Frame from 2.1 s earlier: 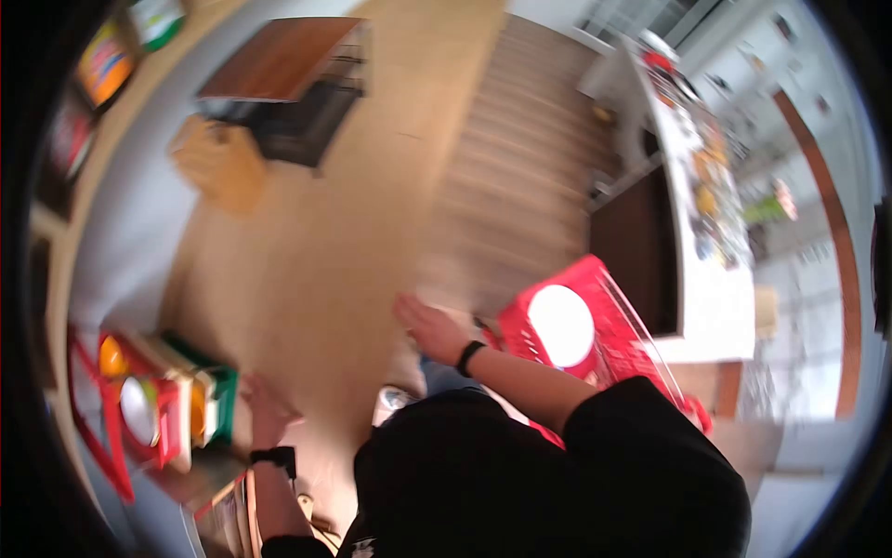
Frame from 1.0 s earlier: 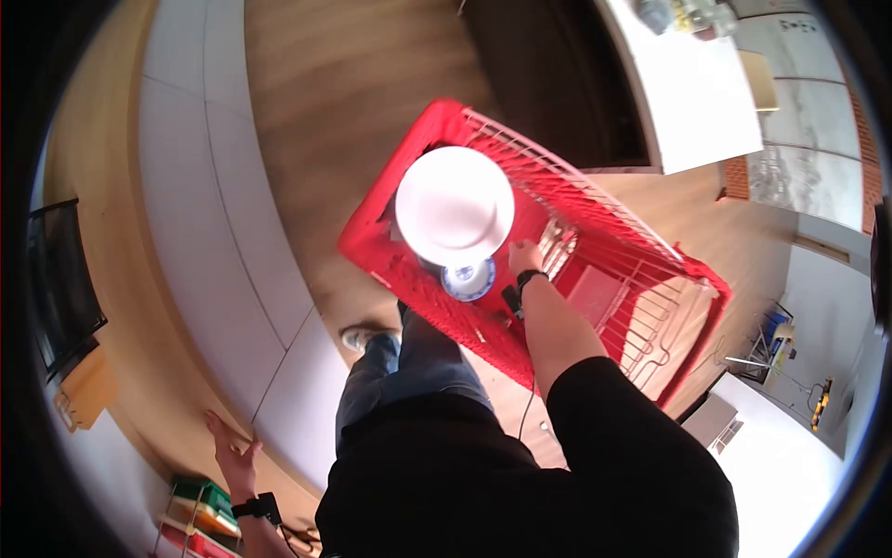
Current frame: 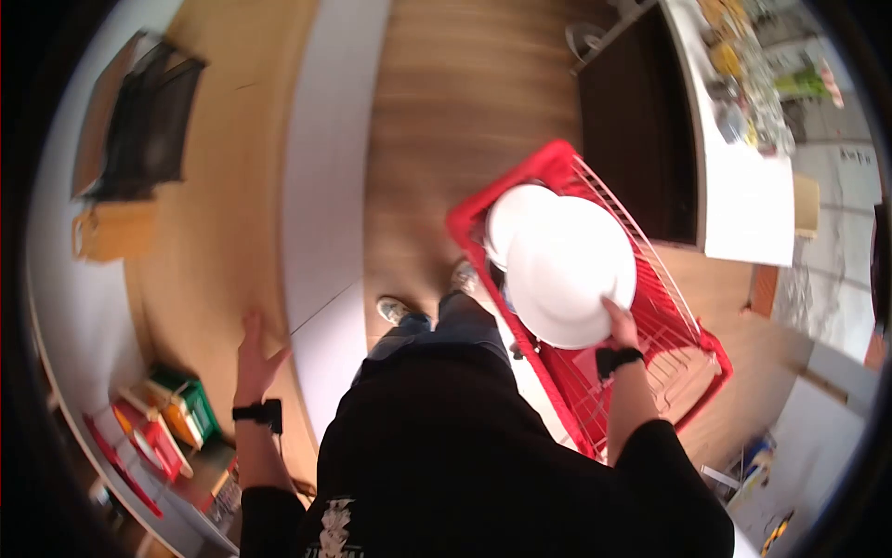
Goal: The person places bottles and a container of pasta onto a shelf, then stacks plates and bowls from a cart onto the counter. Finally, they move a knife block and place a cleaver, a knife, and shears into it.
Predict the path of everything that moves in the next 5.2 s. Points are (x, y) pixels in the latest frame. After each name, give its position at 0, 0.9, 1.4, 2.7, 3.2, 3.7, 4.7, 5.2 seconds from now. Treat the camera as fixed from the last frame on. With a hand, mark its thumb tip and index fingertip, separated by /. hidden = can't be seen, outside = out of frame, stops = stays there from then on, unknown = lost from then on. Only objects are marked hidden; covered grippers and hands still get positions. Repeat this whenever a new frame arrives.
large white plate: (570, 272) (242, 343) (228, 344) (222, 333) (213, 343) (214, 342) (233, 336) (221, 360)
flat off-white plate: (513, 220) (513, 220) (513, 220) (513, 220) (529, 229) (537, 232) (361, 297) (260, 327)
left hand: (285, 353)/(256, 311) (252, 412)/(237, 397) (244, 407)/(231, 397) (242, 402)/(241, 397) (253, 405)/(256, 405) (254, 408)/(256, 405) (242, 401)/(230, 392) (244, 404)/(234, 393)
right hand: (605, 299)/(598, 299) (245, 334)/(251, 317) (375, 314)/(366, 298) (580, 294)/(576, 286) (548, 258)/(554, 267) (561, 252)/(561, 254) (409, 336)/(409, 308) (255, 333)/(261, 329)

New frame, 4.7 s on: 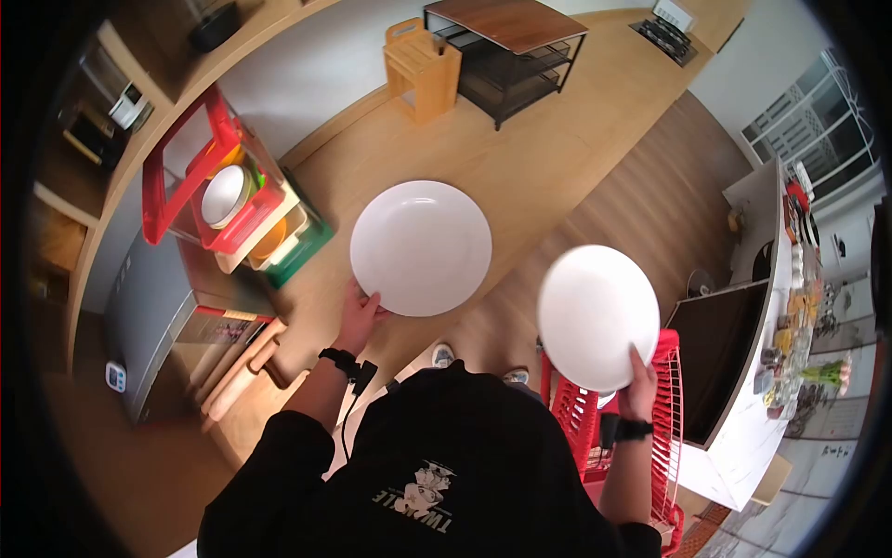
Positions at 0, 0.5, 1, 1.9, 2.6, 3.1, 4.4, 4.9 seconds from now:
large white plate: (421, 248) (380, 247) (372, 243) (420, 250) (421, 252) (402, 250) (410, 253) (414, 251)
flat off-white plate: (598, 318) (461, 268) (451, 266) (426, 252) (415, 254) (382, 247) (399, 255) (409, 255)
gray ribbed plate: hidden hidden hidden hidden (609, 367) (609, 367) (646, 367) (485, 258)
left hand: (377, 293)/(362, 275) (376, 297)/(364, 279) (377, 295)/(364, 278) (374, 294)/(366, 280) (385, 295)/(360, 279) (377, 285)/(356, 280) (354, 287)/(359, 283) (366, 284)/(372, 283)
right hand: (635, 352)/(629, 342) (510, 270)/(503, 272) (496, 265)/(491, 269) (473, 264)/(488, 261) (604, 380)/(608, 381) (599, 418)/(599, 423) (649, 398)/(646, 395) (527, 274)/(524, 272)

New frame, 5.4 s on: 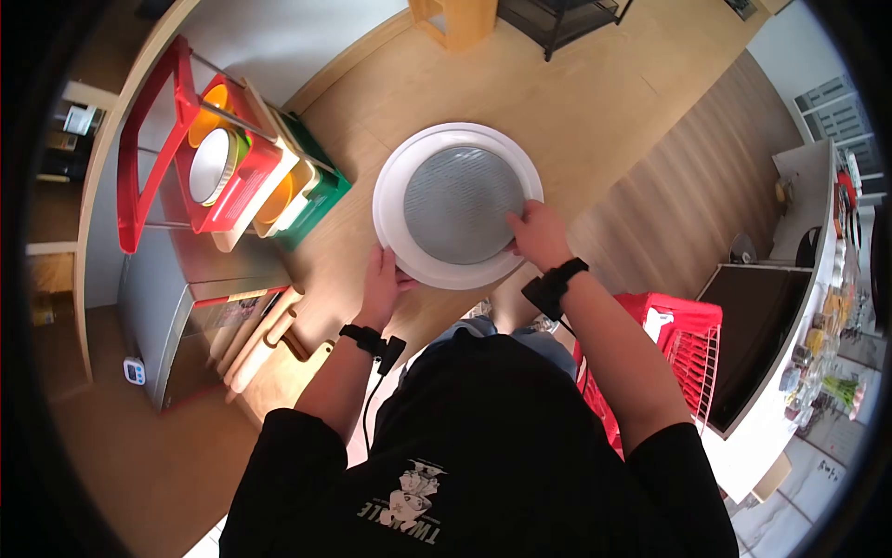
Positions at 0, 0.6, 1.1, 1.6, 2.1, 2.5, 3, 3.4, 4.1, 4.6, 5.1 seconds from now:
large white plate: (457, 205) (443, 203) (417, 195) (401, 194) (392, 193) (385, 193) (410, 198) (446, 203) (458, 206) stops
flat off-white plate: (459, 204) (442, 201) (417, 194) hidden hidden hidden (411, 197) (447, 202) (457, 205) stops
gray ribbed plate: (463, 204) (436, 200) (394, 190) (366, 180) (355, 178) (347, 179) (382, 192) (443, 200) (410, 212) (394, 211) hidden
small white plate: (641, 329) (641, 329) (641, 329) (641, 329) (633, 329) (631, 330) (650, 343) (686, 368) (484, 199) (456, 204) (458, 204)
left hand: (390, 247)/(398, 243) (383, 246)/(382, 238) (368, 247)/(368, 240) (362, 266)/(351, 239) (349, 274)/(345, 237) (344, 259)/(335, 238) (364, 248)/(366, 242) (387, 249)/(399, 251) (387, 245)/(405, 246) (386, 245)/(405, 246) (409, 221)/(395, 211)
right hand: (511, 213)/(515, 220) (637, 326)/(636, 327) (636, 384)/(632, 387) (630, 353)/(627, 362) (626, 350)/(622, 367) (623, 352)/(616, 364) (644, 361)/(640, 367) (677, 395)/(672, 394) (521, 217)/(522, 213) (489, 220)/(511, 206) (506, 227)/(525, 196)

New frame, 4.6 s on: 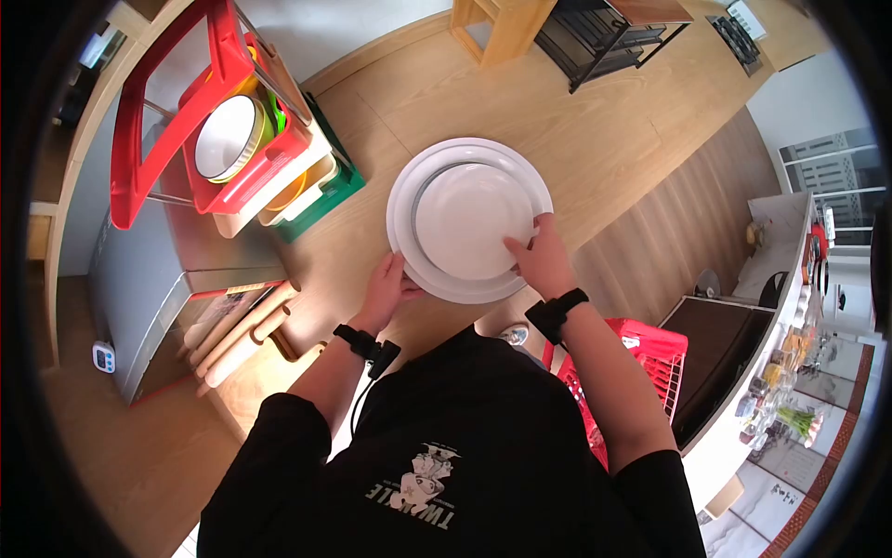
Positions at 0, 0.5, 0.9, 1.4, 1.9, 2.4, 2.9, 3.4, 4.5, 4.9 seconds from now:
white deep plate with swirled rim: (613, 364) (613, 364) (613, 364) (613, 364) (613, 364) (612, 362) (625, 360) (619, 370) (630, 399) (637, 356)
left hand: (398, 251)/(414, 254) (431, 232)/(414, 218) (435, 231)/(411, 212) (389, 231)/(366, 217) (383, 297)/(361, 272) (393, 303)/(362, 277) (402, 303)/(371, 278) (396, 314)/(373, 281) (453, 224)/(435, 211) (451, 231)/(424, 216)
right hand: (510, 242)/(529, 231) (523, 250)/(542, 223) (605, 373)/(608, 369) (605, 437)/(603, 438) (591, 388)/(588, 392) (593, 377)/(583, 381) (610, 372)/(601, 377) (610, 382)/(603, 382) (623, 420)/(617, 419) (639, 388)/(638, 377)

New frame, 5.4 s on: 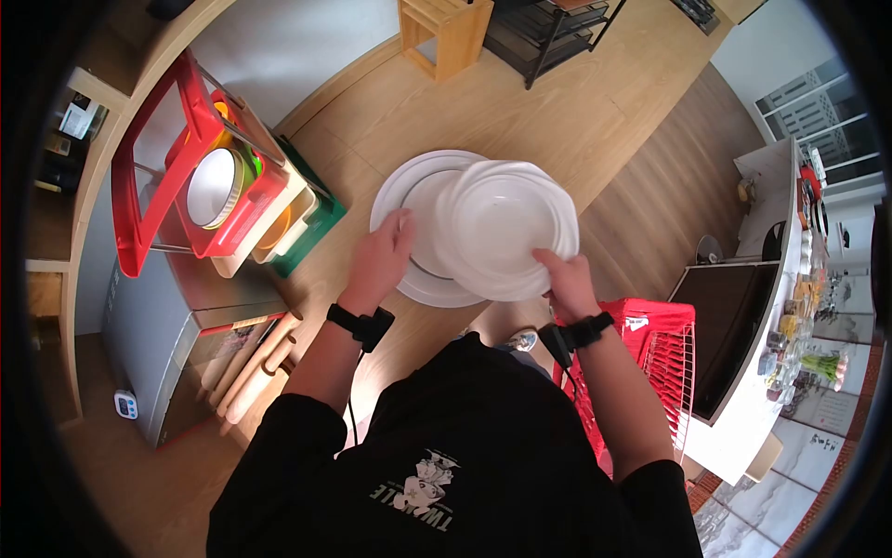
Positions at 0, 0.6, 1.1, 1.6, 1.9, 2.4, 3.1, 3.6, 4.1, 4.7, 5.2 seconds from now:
white deep plate with swirled rim: (506, 230) (458, 223) stops
blue-and-white patterned bowl: (605, 379) (605, 379) (605, 379) (605, 379) (605, 379) (605, 379) (586, 382) (597, 386) (612, 403) (606, 403) (643, 406)
left hand: (414, 232)/(401, 216) (413, 235)/(412, 228) (418, 231)/(406, 215) (387, 224)/(371, 218) (437, 269)/(424, 250) (521, 355)/(521, 343) (461, 355)/(455, 359) (500, 342)/(493, 344) (489, 344)/(484, 345) (504, 346)/(499, 344) (514, 346)/(510, 337)
right hand: (537, 251)/(533, 253) (497, 230)/(518, 240) (494, 238)/(510, 247) (516, 255)/(522, 247) (642, 353)/(642, 338) (646, 430)/(646, 427) (591, 385)/(591, 390) (597, 393)/(597, 394) (605, 406)/(603, 409) (600, 414)/(602, 423) (637, 421)/(639, 422)

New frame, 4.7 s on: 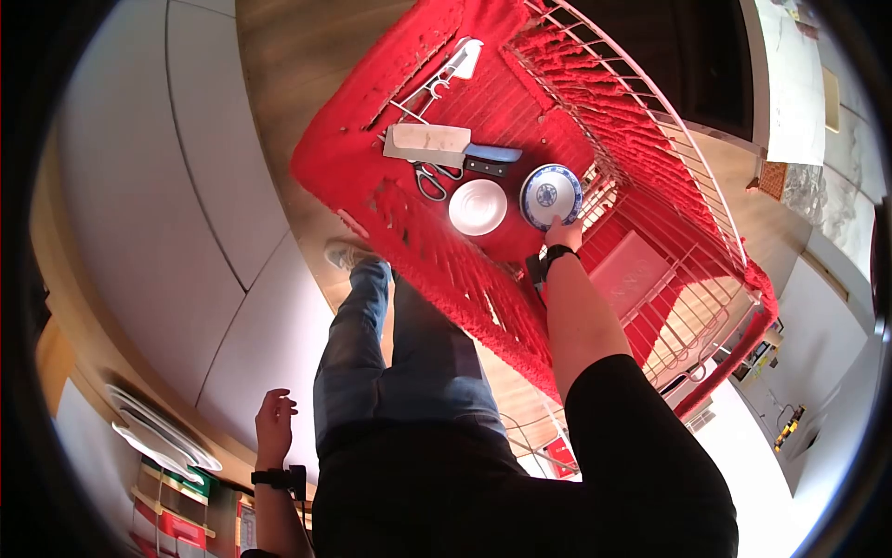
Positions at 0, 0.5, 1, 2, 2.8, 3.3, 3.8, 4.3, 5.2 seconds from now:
blue-and-white patterned bowl: (551, 197) (593, 211) (215, 546) (157, 458) stops
dark bowl with cream interior: (542, 192) (547, 202) (547, 202) (547, 202) (547, 202) (547, 202) (545, 198) (540, 207) outside
left hand: (286, 401)/(287, 394) (267, 438)/(262, 426) outside/(194, 530) (165, 481)/(157, 469) (199, 507)/(194, 504) (307, 442)/(305, 437) (274, 403)/(276, 396) (311, 359)/(311, 346) outside/(177, 557)
right hand: (556, 217)/(574, 220) (601, 241)/(609, 233) (221, 556)/(210, 550) (484, 406)/(464, 389) (511, 357)/(498, 334) (599, 242)/(597, 232) (558, 185)/(562, 167) (556, 217)/(558, 220) outside/(229, 546)

